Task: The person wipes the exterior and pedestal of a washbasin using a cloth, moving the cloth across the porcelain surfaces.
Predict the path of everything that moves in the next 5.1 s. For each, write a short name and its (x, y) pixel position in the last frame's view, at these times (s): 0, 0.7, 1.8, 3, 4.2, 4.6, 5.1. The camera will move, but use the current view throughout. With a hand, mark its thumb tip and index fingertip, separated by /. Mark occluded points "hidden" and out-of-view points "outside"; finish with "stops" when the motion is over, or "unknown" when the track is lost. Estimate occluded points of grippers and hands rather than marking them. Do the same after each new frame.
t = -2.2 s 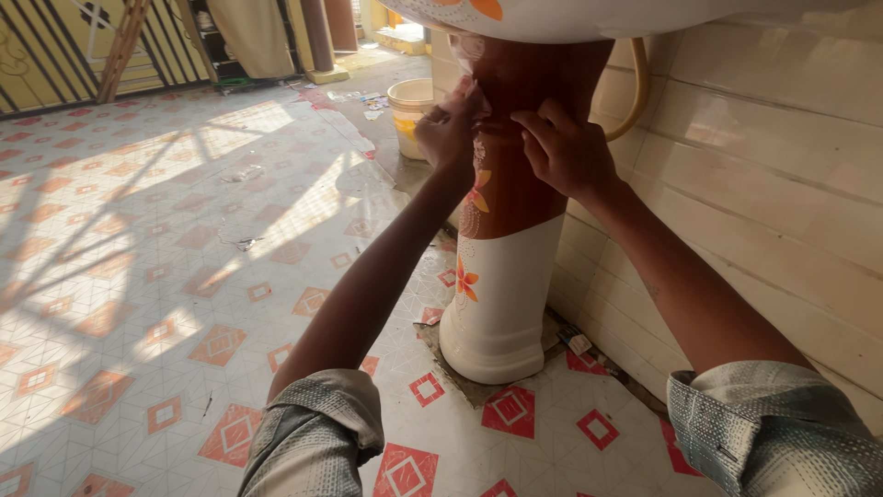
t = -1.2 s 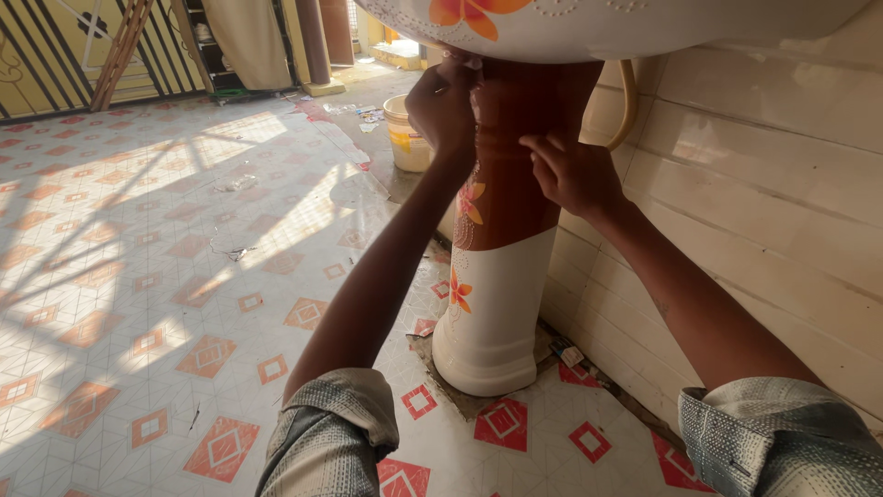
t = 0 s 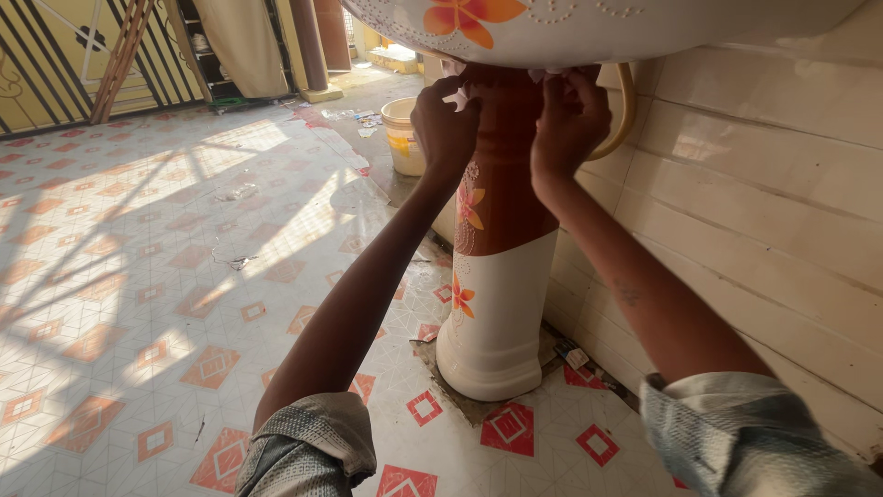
small pink cloth: (546, 73) (477, 77) (456, 117) (455, 95) (550, 96) (545, 117) (554, 95)
left hand: (478, 97)/(459, 76) (479, 118)/(458, 103) (460, 129)/(444, 96) (437, 99)/(438, 101) (527, 116)/(532, 90) (516, 134)/(520, 116) (522, 119)/(526, 109)
right hand: (553, 74)/(557, 75) (505, 104)/(498, 84) (464, 124)/(458, 98) (456, 144)/(446, 96) (558, 108)/(560, 100) (557, 119)/(554, 111) (571, 101)/(579, 62)

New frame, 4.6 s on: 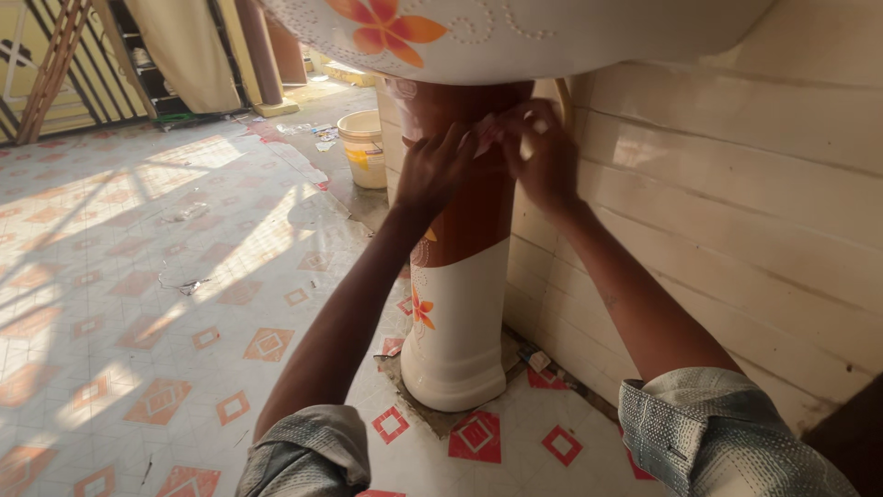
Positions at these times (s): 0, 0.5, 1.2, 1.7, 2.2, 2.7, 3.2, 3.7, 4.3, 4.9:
small pink cloth: (494, 131) (500, 110) (459, 102) (461, 103) (468, 104) (469, 111) (470, 120) (487, 116) (509, 118) (455, 141)
left hand: (468, 148)/(470, 131) (471, 134)/(474, 125) (424, 120)/(431, 106) (425, 119)/(431, 100) (432, 127)/(437, 103) (436, 143)/(439, 109) (438, 126)/(443, 117) (453, 132)/(460, 117) (479, 139)/(483, 119) (427, 151)/(431, 141)
right hand: (505, 133)/(502, 125) (518, 115)/(521, 78) (483, 116)/(489, 84) (481, 139)/(489, 89) (487, 138)/(493, 92) (481, 130)/(490, 97) (482, 127)/(494, 116) (507, 115)/(512, 108) (521, 126)/(524, 119) (469, 152)/(469, 141)

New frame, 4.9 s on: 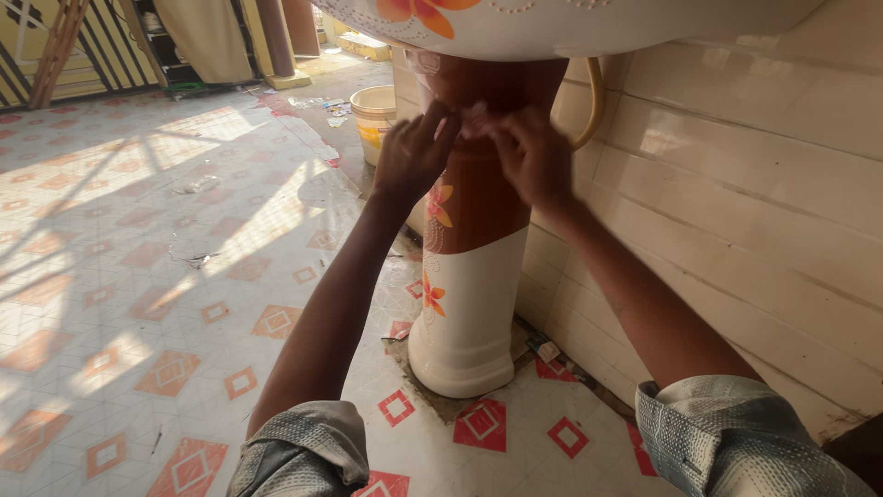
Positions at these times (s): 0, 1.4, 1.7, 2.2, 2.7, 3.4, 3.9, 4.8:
small pink cloth: (476, 121) (451, 167) (462, 163) (476, 158) (500, 153) (510, 126) (512, 168) (521, 161)
left hand: (445, 130)/(450, 119) (428, 164)/(435, 147) (435, 166)/(443, 142) (444, 167)/(454, 149) (467, 166)/(477, 148) (473, 134)/(484, 121) (485, 175)/(497, 161) (502, 162)/(505, 155)
right hand: (491, 134)/(491, 122) (468, 181)/(465, 173) (476, 175)/(477, 170) (494, 164)/(496, 160) (520, 154)/(523, 156) (535, 130)/(533, 130) (529, 167)/(533, 165) (538, 165)/(533, 166)

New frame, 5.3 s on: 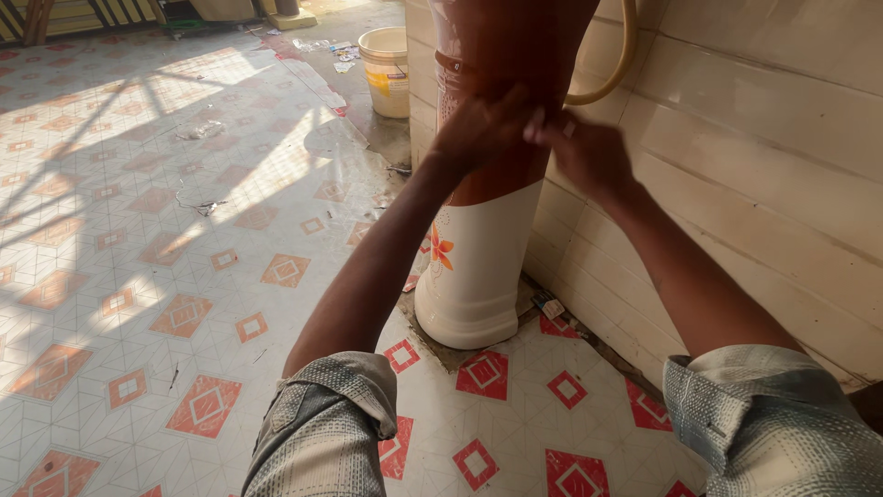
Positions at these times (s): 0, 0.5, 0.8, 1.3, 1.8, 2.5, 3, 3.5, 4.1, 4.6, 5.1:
small pink cloth: (535, 127) (520, 176) (524, 122) (495, 115) (467, 122) (476, 144) (490, 175) (516, 168) (516, 147) (509, 134) (499, 128)
left hand: (518, 119)/(521, 113) (509, 169)/(517, 155) (497, 130)/(497, 123) (472, 119)/(469, 112) (445, 128)/(448, 126) (453, 149)/(458, 142) (467, 176)/(477, 166) (494, 177)/(514, 173) (486, 146)/(496, 136) (478, 135)/(488, 122) (468, 128)/(476, 119)
right hand: (549, 132)/(543, 127) (531, 175)/(521, 173) (545, 131)/(543, 126) (520, 126)/(516, 116) (491, 133)/(488, 126) (506, 138)/(494, 131) (507, 161)/(497, 157) (532, 158)/(528, 152) (535, 145)/(534, 141) (530, 134)/(537, 138) (523, 126)/(532, 130)

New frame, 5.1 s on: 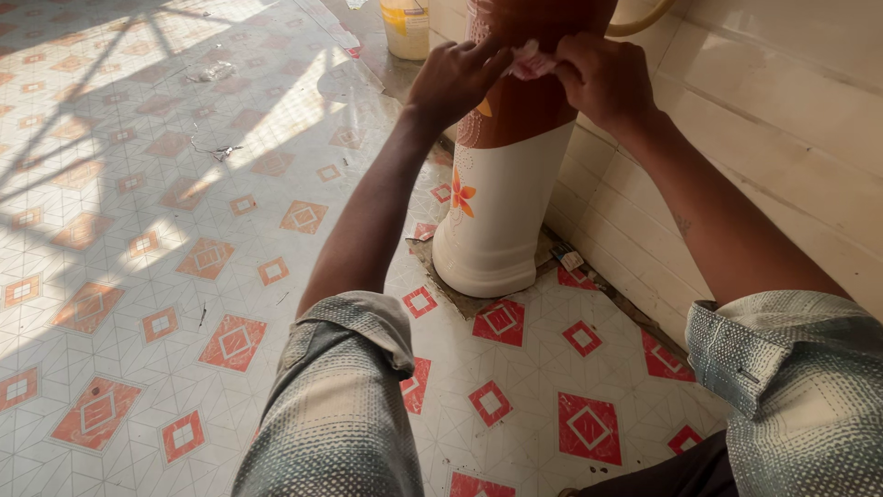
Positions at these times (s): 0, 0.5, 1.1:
small pink cloth: (530, 61) (525, 66) (527, 100)
left hand: (495, 61)/(506, 50) (494, 66)/(503, 55) (501, 96)/(516, 80)
right hand: (557, 57)/(567, 62) (550, 60)/(561, 63) (550, 94)/(558, 91)

